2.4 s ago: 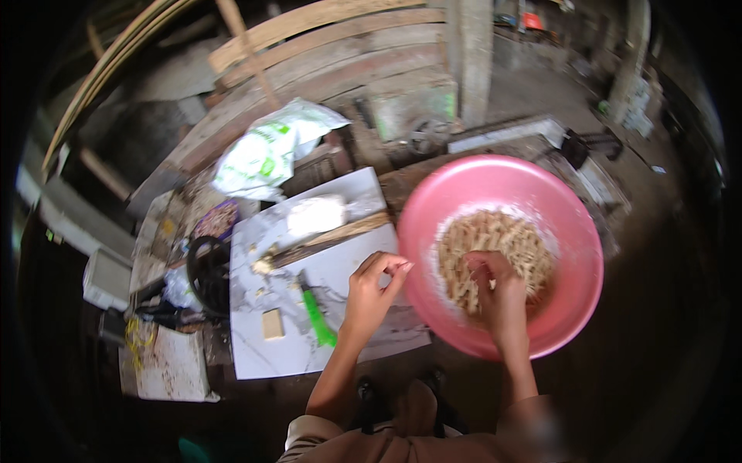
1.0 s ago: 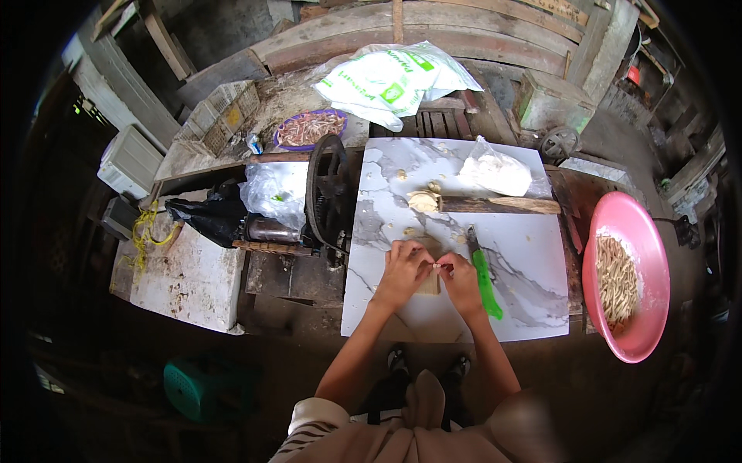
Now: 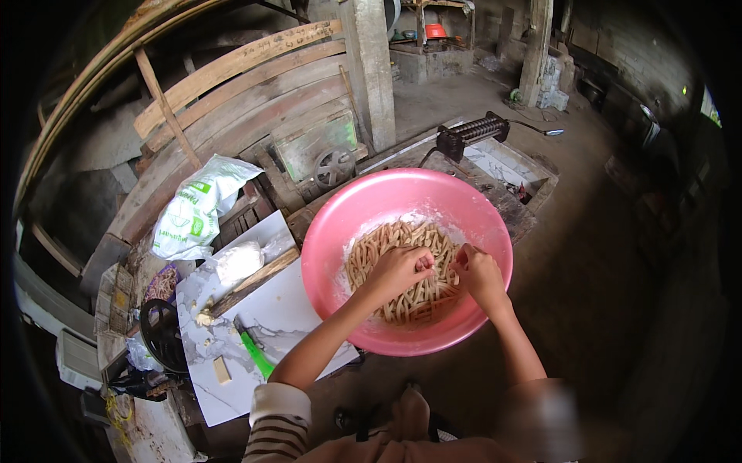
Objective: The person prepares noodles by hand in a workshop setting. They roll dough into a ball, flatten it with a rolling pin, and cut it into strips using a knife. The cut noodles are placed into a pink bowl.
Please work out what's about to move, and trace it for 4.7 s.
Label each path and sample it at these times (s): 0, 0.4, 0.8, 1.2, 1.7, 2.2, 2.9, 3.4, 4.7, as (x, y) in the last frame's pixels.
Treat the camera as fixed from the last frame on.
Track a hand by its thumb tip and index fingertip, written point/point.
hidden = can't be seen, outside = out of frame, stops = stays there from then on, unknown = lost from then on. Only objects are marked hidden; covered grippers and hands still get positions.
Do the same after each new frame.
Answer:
pale dough strip: hidden hidden hidden hidden hidden (231, 367) (381, 268) hidden hidden
left hand: (430, 271)/(427, 263) (394, 252)/(392, 247) (240, 349)/(235, 354) (223, 374)/(219, 364) (232, 362)/(227, 351) (230, 363)/(225, 359) (383, 271)/(378, 265) (401, 250)/(401, 245) (230, 365)/(225, 357)
right hand: (454, 263)/(461, 260) (438, 239)/(439, 239) (259, 330)/(257, 330) (244, 352)/(237, 351) (243, 352)/(239, 348) (234, 357)/(230, 350) (445, 256)/(449, 252) (455, 240)/(452, 234) (241, 358)/(236, 352)

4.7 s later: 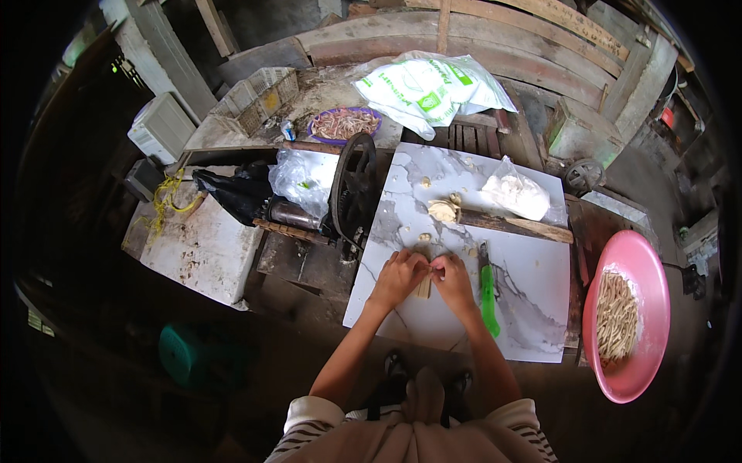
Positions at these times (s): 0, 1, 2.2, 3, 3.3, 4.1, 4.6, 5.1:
pale dough strip: hidden (444, 288) (444, 288) (422, 285) (422, 283) (432, 283) (430, 287) (603, 312)
pale dough strip: (424, 285) (606, 299) hidden hidden hidden hidden hidden hidden
pale dough strip: (429, 285) (642, 328) hidden hidden hidden hidden hidden hidden
left hand: (422, 273)/(423, 262) (607, 297)/(612, 289) (510, 304)/(513, 296) (417, 270)/(418, 264) (423, 277)/(421, 267) (424, 288)/(421, 274) (423, 293)/(420, 283) (576, 306)/(585, 297)
right hand: (433, 273)/(435, 264) (637, 312)/(640, 306) (561, 308)/(560, 303) (429, 271)/(430, 263) (426, 272)/(430, 264) (447, 286)/(449, 279) (436, 289)/(440, 278) (597, 318)/(602, 311)

